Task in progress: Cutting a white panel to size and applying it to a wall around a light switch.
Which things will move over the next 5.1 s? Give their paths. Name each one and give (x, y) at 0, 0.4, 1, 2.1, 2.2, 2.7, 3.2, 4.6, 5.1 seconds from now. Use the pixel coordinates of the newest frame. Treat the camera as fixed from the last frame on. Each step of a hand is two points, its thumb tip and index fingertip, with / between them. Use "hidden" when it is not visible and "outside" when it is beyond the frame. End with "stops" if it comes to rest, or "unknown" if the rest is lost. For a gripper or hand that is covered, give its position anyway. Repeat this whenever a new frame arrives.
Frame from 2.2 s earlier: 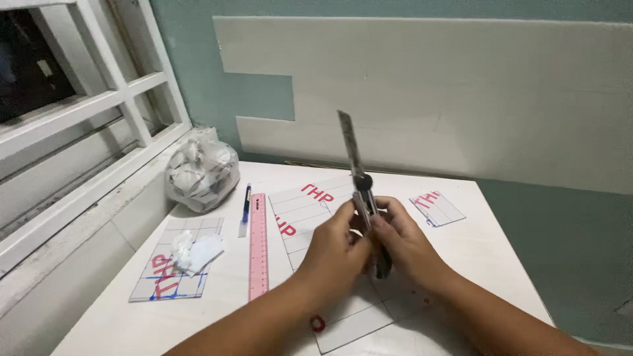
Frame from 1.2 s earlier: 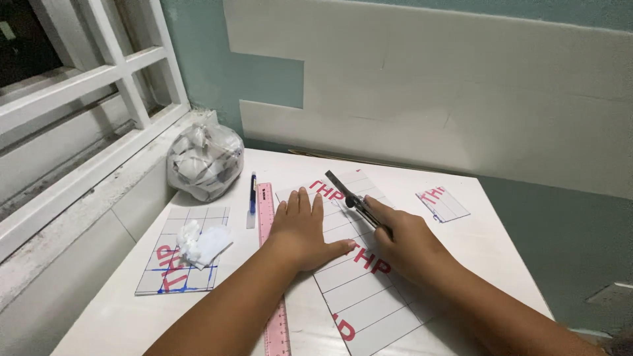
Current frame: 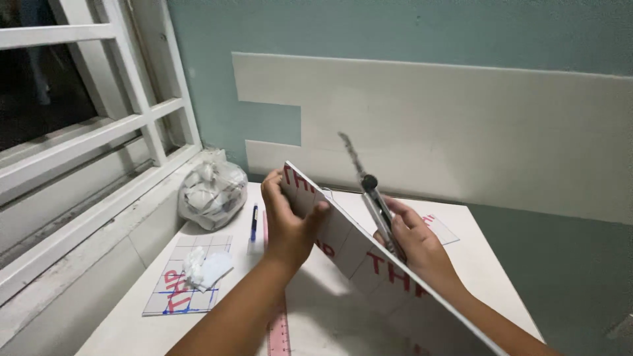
utility knife: (375, 203) (416, 180) (419, 206) (438, 237) (437, 238) (433, 237) (470, 211) (392, 212) (404, 211)
large white panel with THP backing: (376, 272) (381, 244) (384, 257) (386, 261) (386, 262) (383, 260) (392, 250) (355, 177) (351, 183)
left hand: (323, 207)/(293, 177) (317, 196)/(289, 182) (337, 260)/(334, 243) (341, 276)/(354, 257) (340, 277)/(354, 259) (343, 273)/(355, 262) (336, 274)/(351, 254) (347, 250)/(358, 232) (340, 250)/(351, 228)
right hand: (397, 216)/(381, 202) (438, 214)/(426, 173) (441, 231)/(439, 200) (453, 209)/(464, 232) (451, 209)/(461, 230) (444, 210)/(452, 226) (491, 187)/(496, 226) (369, 239)/(374, 248) (374, 237)/(372, 241)

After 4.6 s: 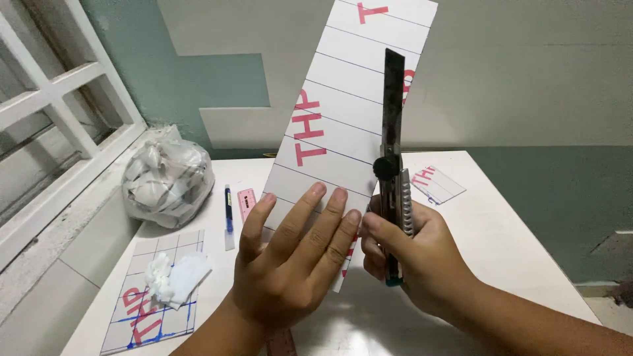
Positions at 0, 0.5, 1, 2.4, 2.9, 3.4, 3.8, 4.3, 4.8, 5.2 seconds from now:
utility knife: (392, 178) (407, 174) (412, 175) (449, 160) (442, 153) (395, 183) (373, 200) (379, 193) (371, 191) (393, 182)
large white panel with THP backing: (341, 138) (337, 148) (347, 165) (391, 159) (392, 208) (380, 240) (362, 251) (364, 244) (349, 248) (330, 235)
left hand: (345, 241)/(356, 214) (334, 240)/(345, 209) (304, 249)/(332, 204) (333, 254)/(341, 206) (375, 343)/(374, 238) outside/(406, 224) (375, 302)/(340, 180) (350, 227)/(343, 189) (333, 231)/(326, 210) (292, 214)/(277, 181)
right hand: (368, 216)/(374, 225) (374, 212)/(371, 216) (383, 211)/(376, 216) (407, 179)/(412, 191) (411, 162)/(412, 172) (365, 197)/(366, 205) (340, 229)/(365, 226) (351, 212)/(367, 215) (339, 223)/(361, 219) (365, 221)/(387, 212)

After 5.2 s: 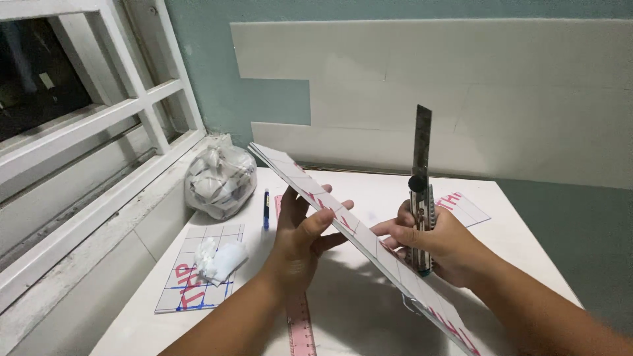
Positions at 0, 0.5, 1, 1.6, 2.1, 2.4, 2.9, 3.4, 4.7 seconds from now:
utility knife: (420, 198) (395, 211) (432, 248) (418, 249) stops
large white panel with THP backing: (358, 237) (347, 240) (276, 187) (262, 181) (262, 180) (263, 180) (262, 180) (262, 180) (256, 178)
left hand: (328, 213)/(317, 186) (323, 211)/(321, 197) (249, 169)/(236, 157) (239, 166)/(225, 153) (250, 169)/(232, 157) (250, 168)/(228, 151) (250, 169)/(236, 160) (251, 168)/(233, 156) (241, 165)/(225, 155)
right hand: (391, 230)/(412, 225) (368, 253)/(395, 242) (455, 273)/(445, 250) (449, 272)/(442, 249) (440, 275)/(432, 251) stops

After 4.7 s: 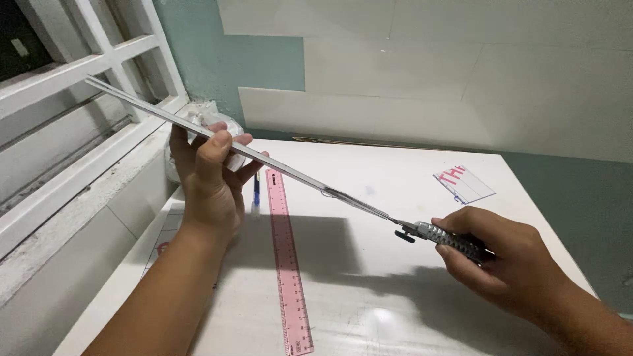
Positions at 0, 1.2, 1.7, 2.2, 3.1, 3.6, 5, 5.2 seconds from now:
utility knife: (416, 229) (420, 229) (422, 228) (427, 226) (441, 205) (423, 204) (432, 218) (432, 218)
large white panel with THP backing: (243, 149) (244, 152) (238, 148) (226, 144) (244, 154) (264, 148) (317, 176) (353, 205)
left hand: (224, 134)/(207, 123) (223, 136)/(206, 120) (219, 134)/(208, 124) (205, 128)/(192, 116) (226, 147)/(217, 126) (247, 155)/(226, 125) (279, 157)/(269, 134) (306, 167)/(302, 146)
right hand: (446, 252)/(438, 231) (447, 251)/(441, 227) (447, 249)/(442, 229) (456, 249)/(451, 224) (460, 230)/(451, 200) (439, 227)/(433, 200) (448, 210)/(441, 181) (478, 207)/(411, 203)

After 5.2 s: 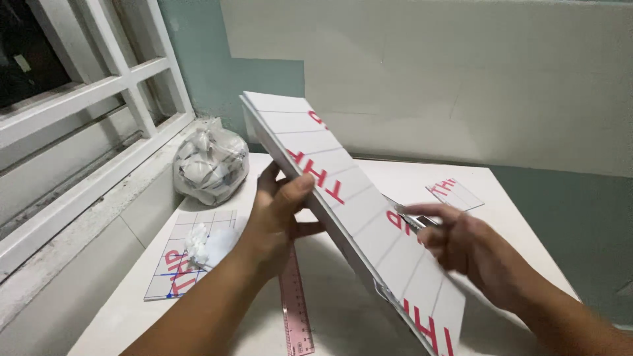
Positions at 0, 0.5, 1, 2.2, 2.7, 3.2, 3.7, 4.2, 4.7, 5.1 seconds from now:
large white panel with THP backing: (351, 213) (366, 184) (362, 175) (369, 154) (415, 173) (397, 212) (379, 183) (375, 182) (374, 176) (382, 187)
left hand: (308, 178)/(304, 159) (323, 189)/(311, 168) (322, 190)/(314, 175) (286, 173)/(286, 160) (243, 172)/(334, 171) (352, 222)/(356, 203) (359, 226)/(340, 205) (355, 241)/(354, 215) (417, 293)/(407, 212) (304, 238)/(305, 222)
right hand: (465, 215)/(405, 212) (458, 205)/(456, 186) (459, 208)/(460, 186) (496, 190)/(532, 154) (473, 202)/(482, 199) (460, 196)/(441, 195) (421, 224)/(427, 211) (430, 264)/(415, 224) (388, 304)/(381, 214) (482, 214)/(447, 221)

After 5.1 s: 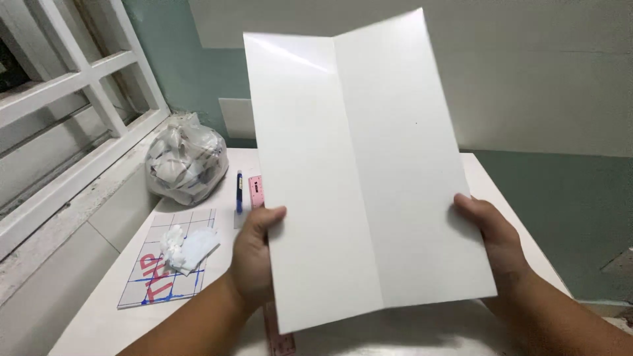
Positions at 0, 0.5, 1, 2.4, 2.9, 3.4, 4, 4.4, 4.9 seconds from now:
large white panel with THP backing: (360, 176) (354, 163) (365, 169) (350, 148) (351, 180) (400, 98) (361, 247) (360, 238) (369, 235)
left hand: (283, 232)/(283, 216) (305, 207)/(314, 178) (366, 279)/(341, 171) (313, 249)/(311, 158) (259, 194)/(294, 179) (257, 168)/(298, 161) (323, 202)/(321, 180) (345, 228)/(353, 180) (340, 218)/(338, 179)
right hand: (461, 199)/(428, 208) (427, 205)/(411, 184) (391, 272)/(365, 237) (429, 228)/(409, 214) (442, 186)/(425, 173) (461, 176)/(466, 166) (418, 202)/(416, 201) (380, 246)/(357, 209) (376, 247)/(369, 190)

